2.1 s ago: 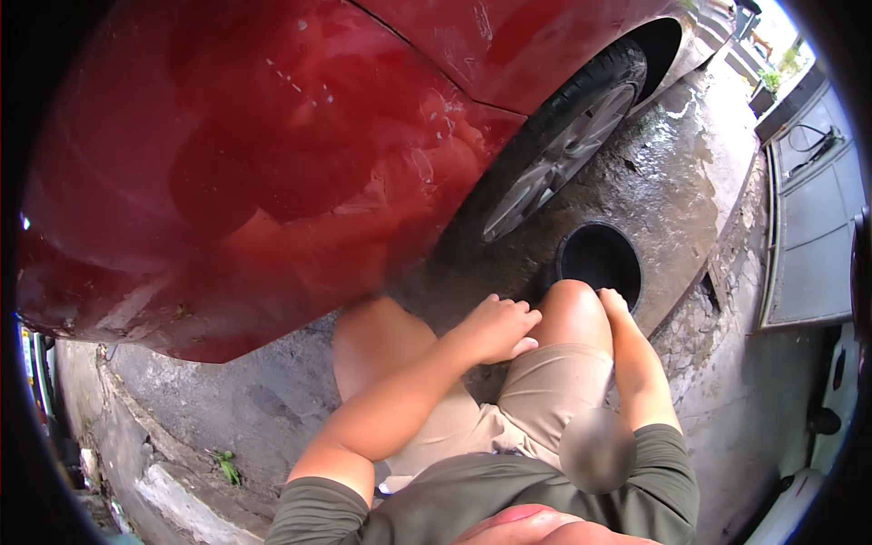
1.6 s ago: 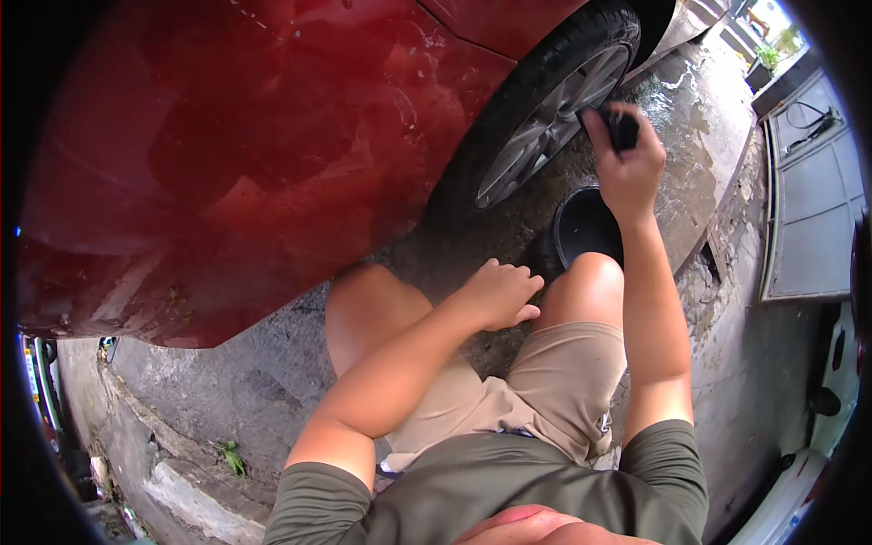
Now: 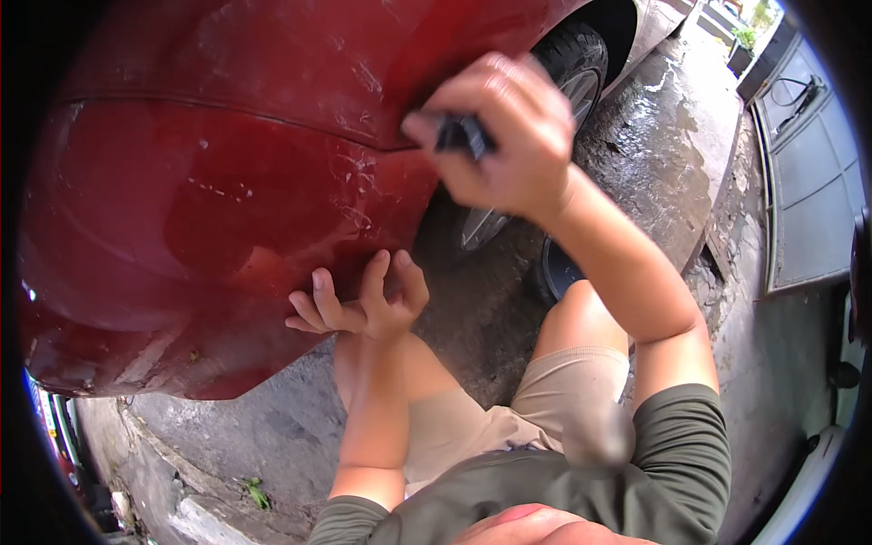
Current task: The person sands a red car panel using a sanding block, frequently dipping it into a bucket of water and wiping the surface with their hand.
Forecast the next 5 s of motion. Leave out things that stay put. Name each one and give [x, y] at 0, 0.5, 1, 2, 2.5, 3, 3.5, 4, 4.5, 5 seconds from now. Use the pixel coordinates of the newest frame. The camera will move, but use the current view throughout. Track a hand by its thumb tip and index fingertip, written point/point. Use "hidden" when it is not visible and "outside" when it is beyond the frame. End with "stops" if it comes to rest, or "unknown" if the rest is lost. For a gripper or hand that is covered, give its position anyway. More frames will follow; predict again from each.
dark sandpaper-wrapped sanding block: [461, 135] [445, 154] [598, 2] outside [557, 19] [495, 66] [628, 106] [620, 271] [616, 256] hidden
left hand: [399, 255]/[381, 258] [401, 254]/[390, 260] [419, 250]/[403, 254] [412, 244]/[404, 250] [412, 248]/[404, 256] [407, 250]/[398, 262] [405, 252]/[396, 264] [421, 240]/[414, 248] stops
right hand: [438, 110]/[448, 102] [419, 142]/[431, 133] outside [506, 7]/[529, 28] [487, 26]/[505, 18] [453, 33]/[485, 44] [607, 89]/[619, 101] [616, 279]/[616, 272] [611, 264]/[614, 248] [604, 283]/[608, 270]

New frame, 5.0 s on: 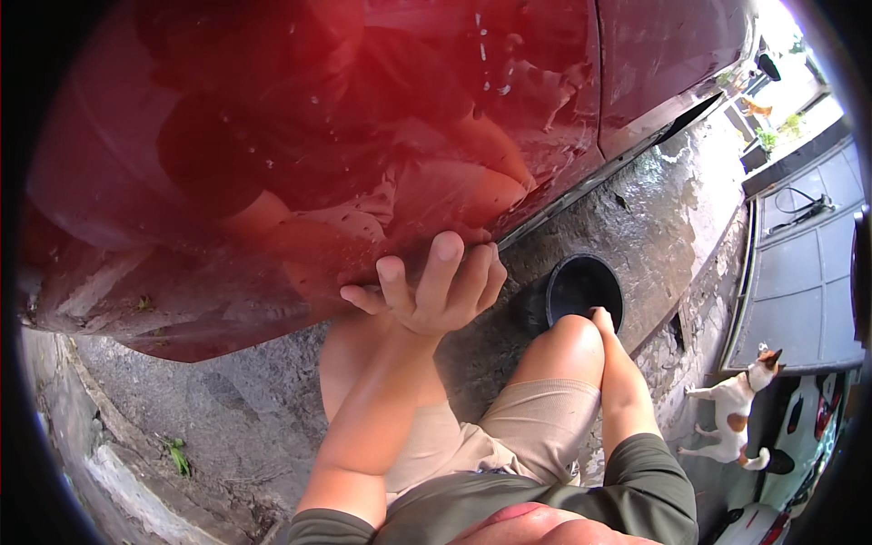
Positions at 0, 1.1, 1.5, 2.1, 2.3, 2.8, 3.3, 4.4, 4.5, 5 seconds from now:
dark sandpaper-wrapped sanding block: hidden [576, 304] [600, 279] [661, 203] [726, 118] [678, 92] [725, 100] [658, 111] [624, 135] [566, 179]
left hand: [482, 255]/[474, 253] [474, 252]/[458, 257] [472, 248]/[453, 254] [455, 248]/[437, 254] [463, 246]/[445, 251] [466, 250]/[447, 256] stops
right hand: [580, 325]/[585, 313] [568, 311]/[578, 303] [560, 317]/[562, 314] [647, 198]/[644, 200] [717, 108]/[731, 92] [681, 72]/[700, 84] [699, 73]/[703, 91] [705, 122]/[722, 97] [675, 139]/[692, 103] [680, 104]/[691, 89]

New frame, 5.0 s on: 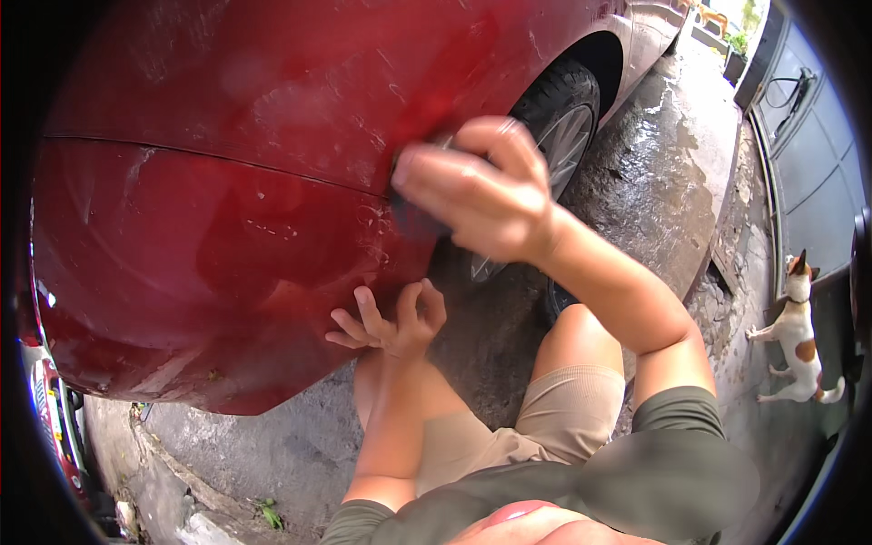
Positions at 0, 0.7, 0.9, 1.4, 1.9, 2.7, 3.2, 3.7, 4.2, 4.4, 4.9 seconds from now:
dark sandpaper-wrapped sanding block: [417, 214] [564, 44] [545, 37] [447, 154] [580, 44] [446, 141] [476, 167] [455, 202] [461, 199] [456, 202] [473, 177]
right hand: [496, 92]/[488, 76] [495, 27]/[516, 29] [514, 11]/[528, 15] [442, 127]/[460, 120] [515, 19]/[526, 21] [456, 98]/[473, 92] [438, 149]/[468, 150] [435, 191]/[446, 172] [424, 185]/[448, 171] [438, 195]/[445, 176] [427, 176]/[458, 164]

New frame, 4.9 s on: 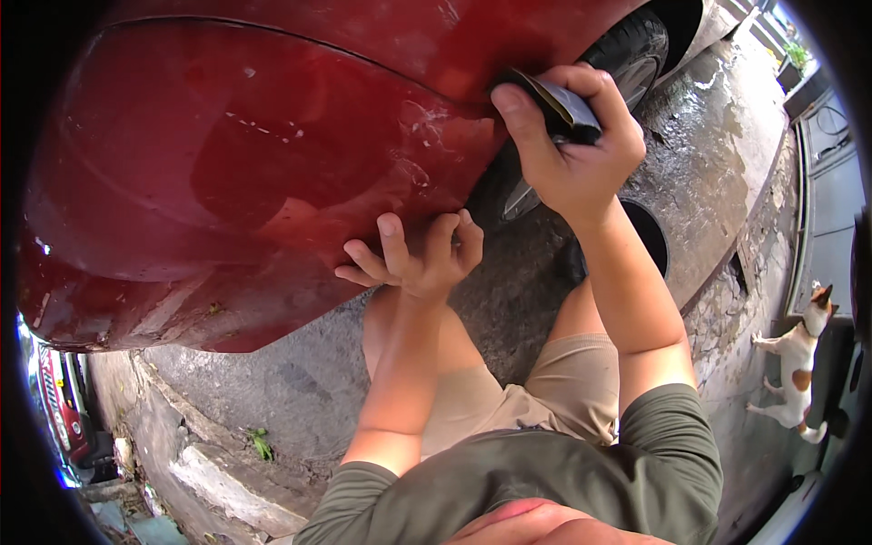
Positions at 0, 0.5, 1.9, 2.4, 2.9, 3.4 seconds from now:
dark sandpaper-wrapped sanding block: [556, 108] [543, 125] [543, 104] [533, 118] [709, 19] [505, 125]
right hand: [494, 94]/[538, 88] [477, 104]/[523, 109] [469, 93]/[524, 91] [486, 72]/[540, 76] outside [533, 64]/[558, 61]

